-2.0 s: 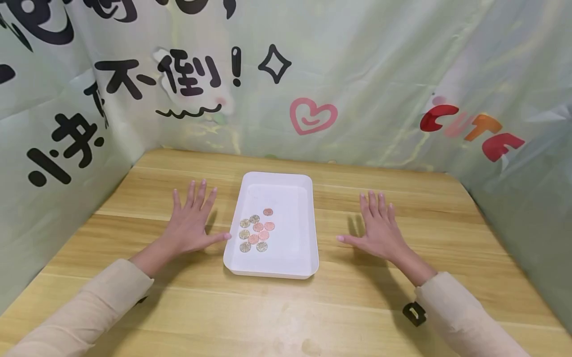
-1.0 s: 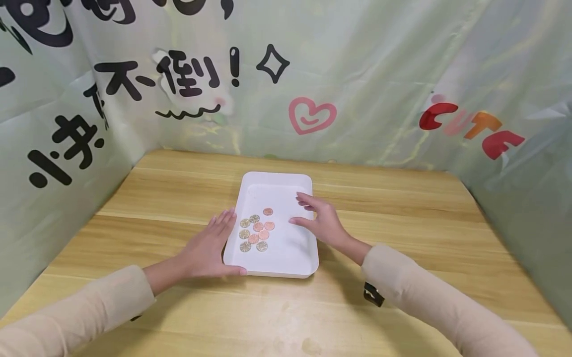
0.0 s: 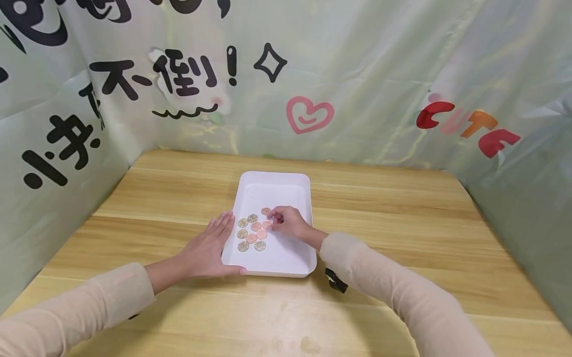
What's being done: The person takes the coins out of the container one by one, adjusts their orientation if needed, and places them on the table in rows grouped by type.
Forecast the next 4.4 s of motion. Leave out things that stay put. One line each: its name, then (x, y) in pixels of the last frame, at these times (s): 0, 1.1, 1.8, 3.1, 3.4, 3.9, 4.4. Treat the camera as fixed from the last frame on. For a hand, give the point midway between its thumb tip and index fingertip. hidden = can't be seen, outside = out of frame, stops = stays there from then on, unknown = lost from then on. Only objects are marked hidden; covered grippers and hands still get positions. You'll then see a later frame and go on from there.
copper coin: (267, 225) (269, 227) (289, 210) (327, 220) stops
right hand: (273, 225) (276, 225) (297, 212) (337, 222) (337, 217) (314, 204) (272, 233)

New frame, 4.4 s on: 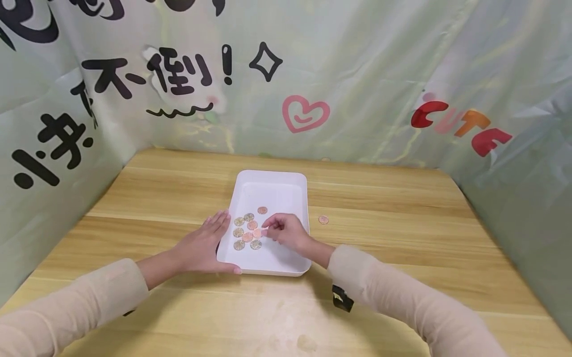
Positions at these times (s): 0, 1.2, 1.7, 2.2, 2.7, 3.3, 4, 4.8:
silver coin: (256, 244) (257, 245) (264, 233) (288, 221) (325, 231) (327, 241) stops
right hand: (268, 232) (261, 246) (271, 233) (296, 223) (334, 232) (338, 241) (327, 227) (266, 226)

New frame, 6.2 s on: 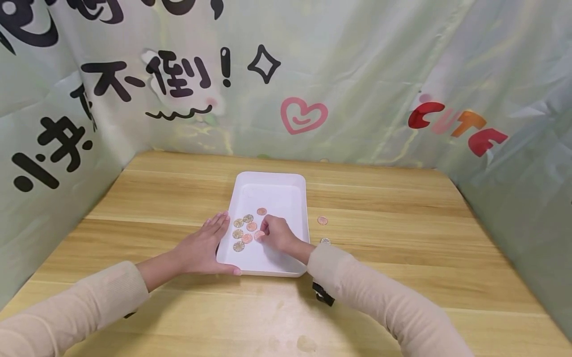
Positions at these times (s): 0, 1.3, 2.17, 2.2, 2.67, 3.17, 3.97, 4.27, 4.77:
copper coin: (259, 236) (318, 215) (344, 221) stops
right hand: (264, 237) (328, 217) (354, 222) (354, 222) (354, 219) (320, 211) (246, 243) (242, 248) (242, 248)

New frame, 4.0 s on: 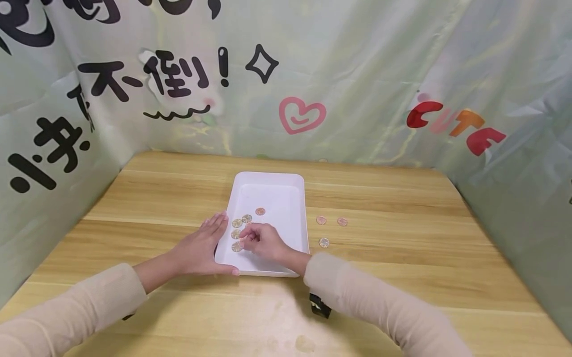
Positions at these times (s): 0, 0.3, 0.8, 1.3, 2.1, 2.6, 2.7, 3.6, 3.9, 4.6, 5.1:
silver coin: (237, 247) (237, 247) (237, 247) (238, 247) (264, 232) (308, 226) (315, 227) (346, 243) stops
right hand: (245, 244) (241, 248) (241, 248) (243, 248) (272, 232) (317, 226) (323, 227) (356, 243) (356, 244) (317, 220) (266, 224)

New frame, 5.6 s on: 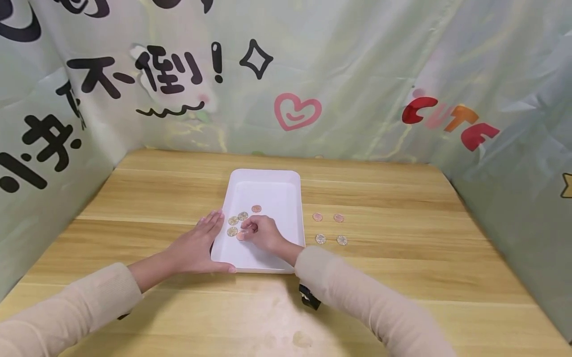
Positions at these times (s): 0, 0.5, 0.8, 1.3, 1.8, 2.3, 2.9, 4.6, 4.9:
copper coin: (241, 236) (242, 237) (244, 236) (249, 238) (261, 228) (291, 218) (331, 216) hidden (360, 220)
right hand: (245, 234) (245, 238) (247, 239) (256, 236) (267, 228) (298, 219) (340, 216) (346, 205) (313, 201)

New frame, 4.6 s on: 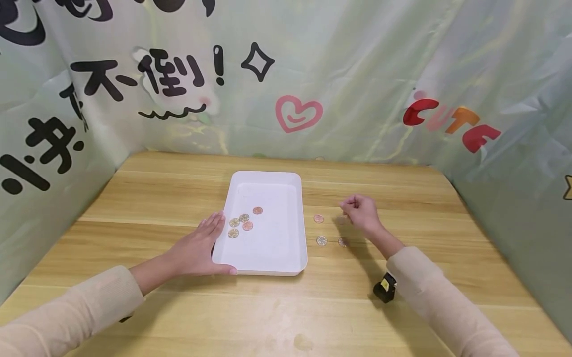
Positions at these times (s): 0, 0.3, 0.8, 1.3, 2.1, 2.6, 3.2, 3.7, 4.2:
pale gold coin: (233, 233) (233, 233) (233, 233) (233, 233) (233, 234) (235, 234) (243, 234) (270, 222) (308, 223)
right hand: (347, 206) (314, 202) (257, 217) (236, 235) (238, 234) (239, 237) (250, 232) (278, 222) (317, 223)

